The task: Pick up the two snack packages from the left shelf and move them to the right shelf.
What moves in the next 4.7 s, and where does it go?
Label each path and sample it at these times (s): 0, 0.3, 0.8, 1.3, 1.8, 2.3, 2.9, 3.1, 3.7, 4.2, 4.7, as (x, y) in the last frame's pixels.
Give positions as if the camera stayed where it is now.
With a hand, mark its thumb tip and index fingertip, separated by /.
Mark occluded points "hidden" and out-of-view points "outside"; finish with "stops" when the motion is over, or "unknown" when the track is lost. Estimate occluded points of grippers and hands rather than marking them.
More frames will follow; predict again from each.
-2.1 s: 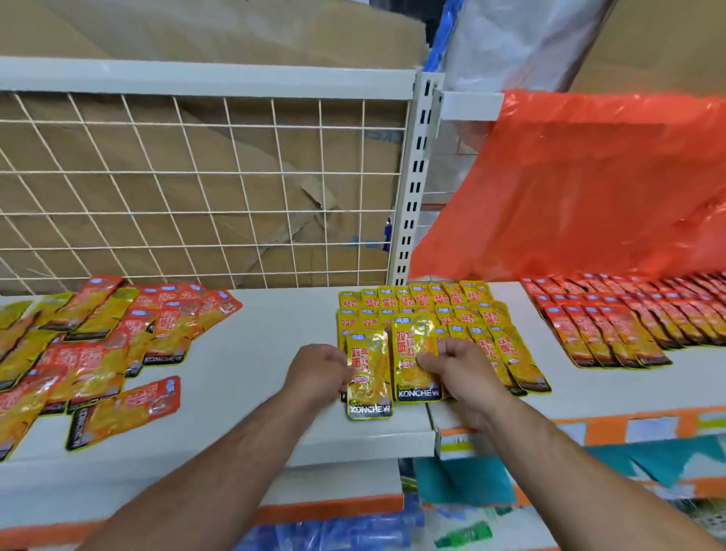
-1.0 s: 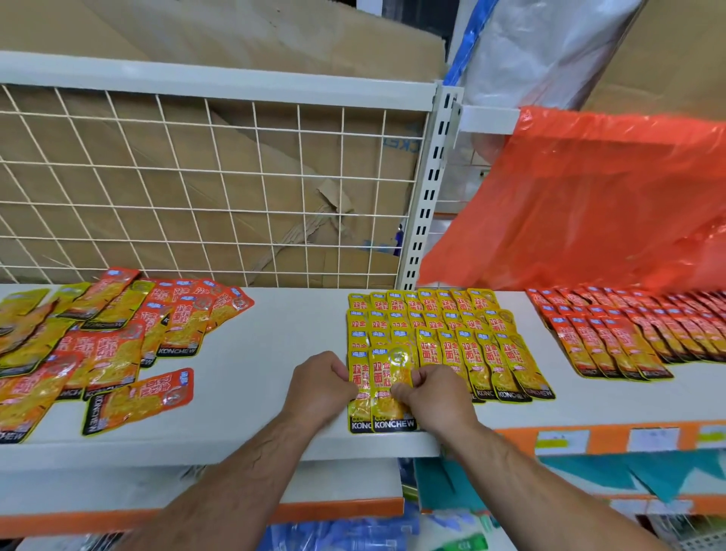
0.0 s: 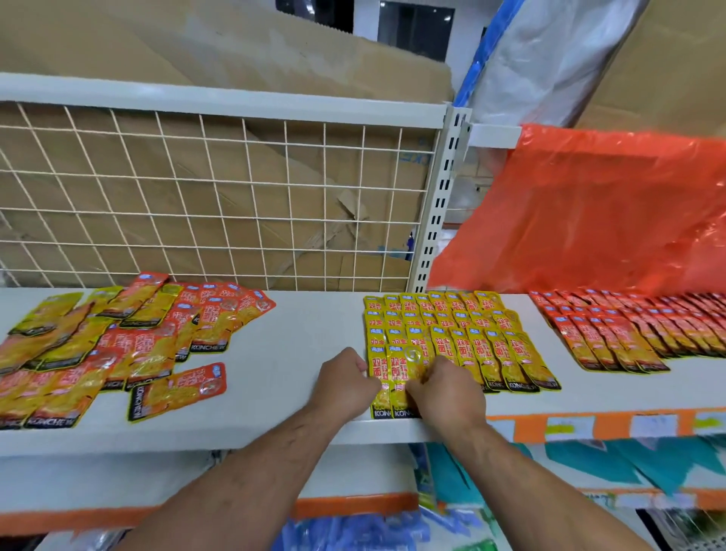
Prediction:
red and orange snack packet: (178, 391) (178, 391) (178, 391) (178, 391) (181, 391) (181, 384) (265, 366) (330, 388) (624, 525) (723, 463) (695, 369)
red and orange snack packet: (183, 327) (183, 327) (183, 327) (183, 327) (183, 327) (181, 346) (253, 360) (307, 377) (547, 488) (646, 438) (645, 364)
left hand: (374, 378)/(365, 369) (341, 397)/(331, 373) (228, 418)/(219, 386) (129, 360)/(115, 367) (150, 372)/(132, 350) (143, 370)/(151, 351) (235, 367)/(232, 367) (291, 394)/(297, 391) (562, 515)/(562, 506) (665, 450)/(665, 446) (664, 366)/(660, 362)
right hand: (413, 378)/(429, 381) (408, 377)/(415, 372) (271, 399)/(274, 380) (168, 394)/(200, 359) (174, 391)/(221, 351) (192, 381)/(217, 359) (271, 383)/(275, 376) (332, 398)/(340, 394) (615, 522)/(652, 544) (718, 465)/outside (699, 373)/(707, 385)

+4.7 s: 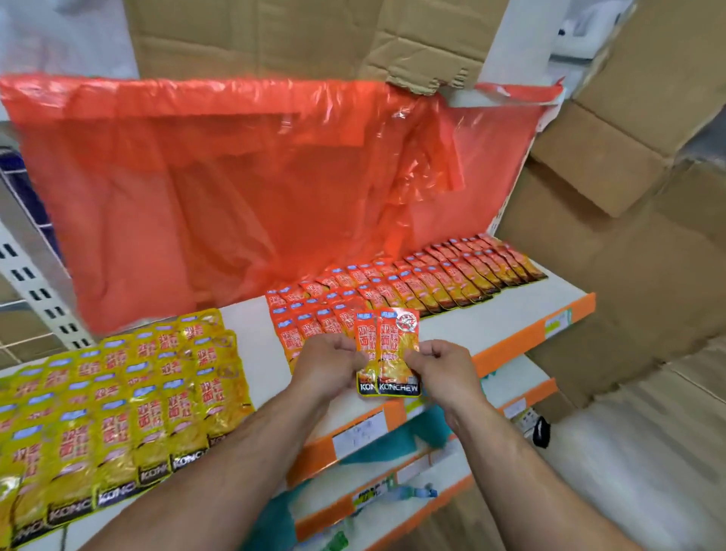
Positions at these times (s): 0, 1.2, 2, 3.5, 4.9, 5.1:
red and orange snack packet: (398, 351) (399, 325) (395, 321) hidden hidden hidden
red and orange snack packet: (368, 352) (366, 331) (371, 327) hidden hidden hidden
left hand: (368, 359)/(359, 358) (375, 317)/(366, 324) (399, 336)/(384, 315) outside outside outside
right hand: (403, 353)/(407, 366) (411, 314)/(415, 312) (408, 314)/(421, 314) outside outside outside

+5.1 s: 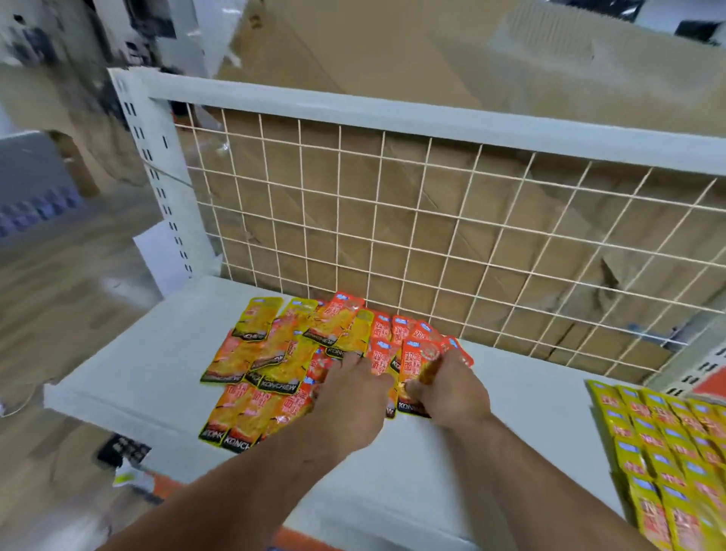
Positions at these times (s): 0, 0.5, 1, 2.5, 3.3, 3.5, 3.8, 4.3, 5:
red and orange snack packet: (416, 377) (432, 393) (469, 390) outside outside outside outside outside outside
red and orange snack packet: hidden (413, 347) (441, 360) (563, 545) outside outside outside outside outside
left hand: (380, 392)/(381, 384) (397, 377)/(395, 352) (441, 373)/(425, 342) (540, 542)/(539, 539) outside outside outside outside outside
right hand: (408, 381)/(439, 363) (423, 396)/(447, 381) (467, 393)/(479, 396) outside outside outside outside outside outside

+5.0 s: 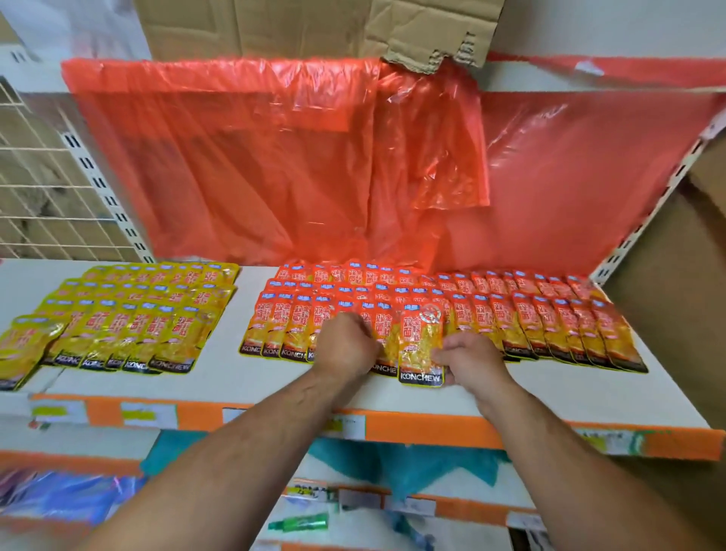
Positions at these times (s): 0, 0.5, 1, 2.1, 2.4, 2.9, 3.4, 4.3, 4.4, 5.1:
red and orange snack packet: (421, 344) (423, 342) (412, 333) (375, 332) (375, 332) hidden hidden hidden hidden hidden
red and orange snack packet: (385, 339) (390, 335) (376, 333) (346, 335) (346, 335) hidden hidden hidden hidden hidden
left hand: (378, 347)/(372, 347) (383, 343)/(370, 341) (365, 322)/(350, 320) (330, 354)/(315, 319) (246, 384)/(230, 354) outside outside outside outside outside
right hand: (429, 351)/(435, 343) (431, 350)/(438, 342) (426, 340)/(433, 337) (345, 353)/(350, 316) (268, 378)/(273, 331) outside/(0, 393) outside outside outside outside

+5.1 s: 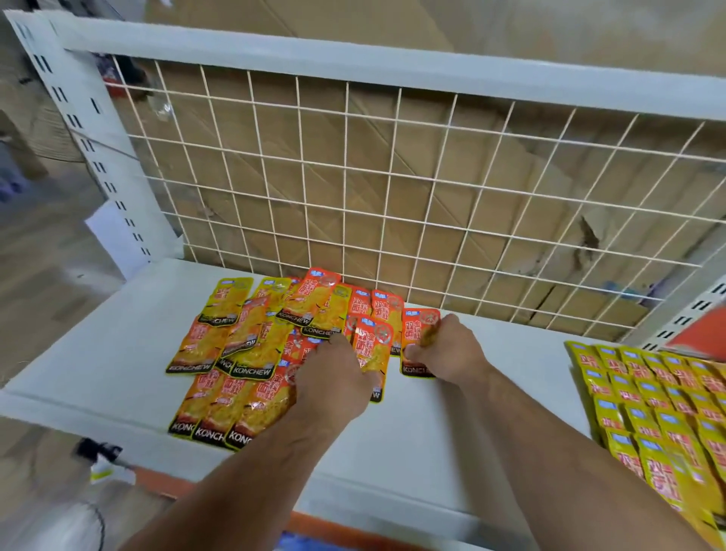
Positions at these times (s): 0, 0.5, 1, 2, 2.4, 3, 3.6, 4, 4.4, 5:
red and orange snack packet: (419, 341) (430, 347) (457, 390) outside outside outside outside outside outside outside
red and orange snack packet: (371, 356) (383, 359) (431, 397) outside outside outside outside outside outside outside
left hand: (377, 366)/(341, 347) (377, 379)/(358, 364) (428, 417)/(434, 421) outside outside outside outside outside outside outside
right hand: (404, 348)/(433, 335) (433, 352)/(442, 350) (460, 396)/(488, 397) outside outside outside outside outside outside outside

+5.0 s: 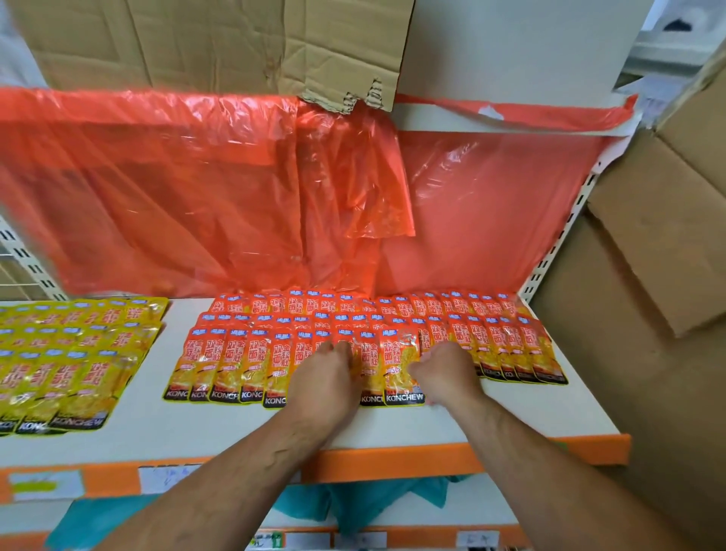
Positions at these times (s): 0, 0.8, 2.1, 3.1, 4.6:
left hand: (355, 363)/(347, 358) (352, 368)/(341, 356) outside outside outside
right hand: (418, 371)/(423, 382) (404, 356)/(408, 343) outside outside outside

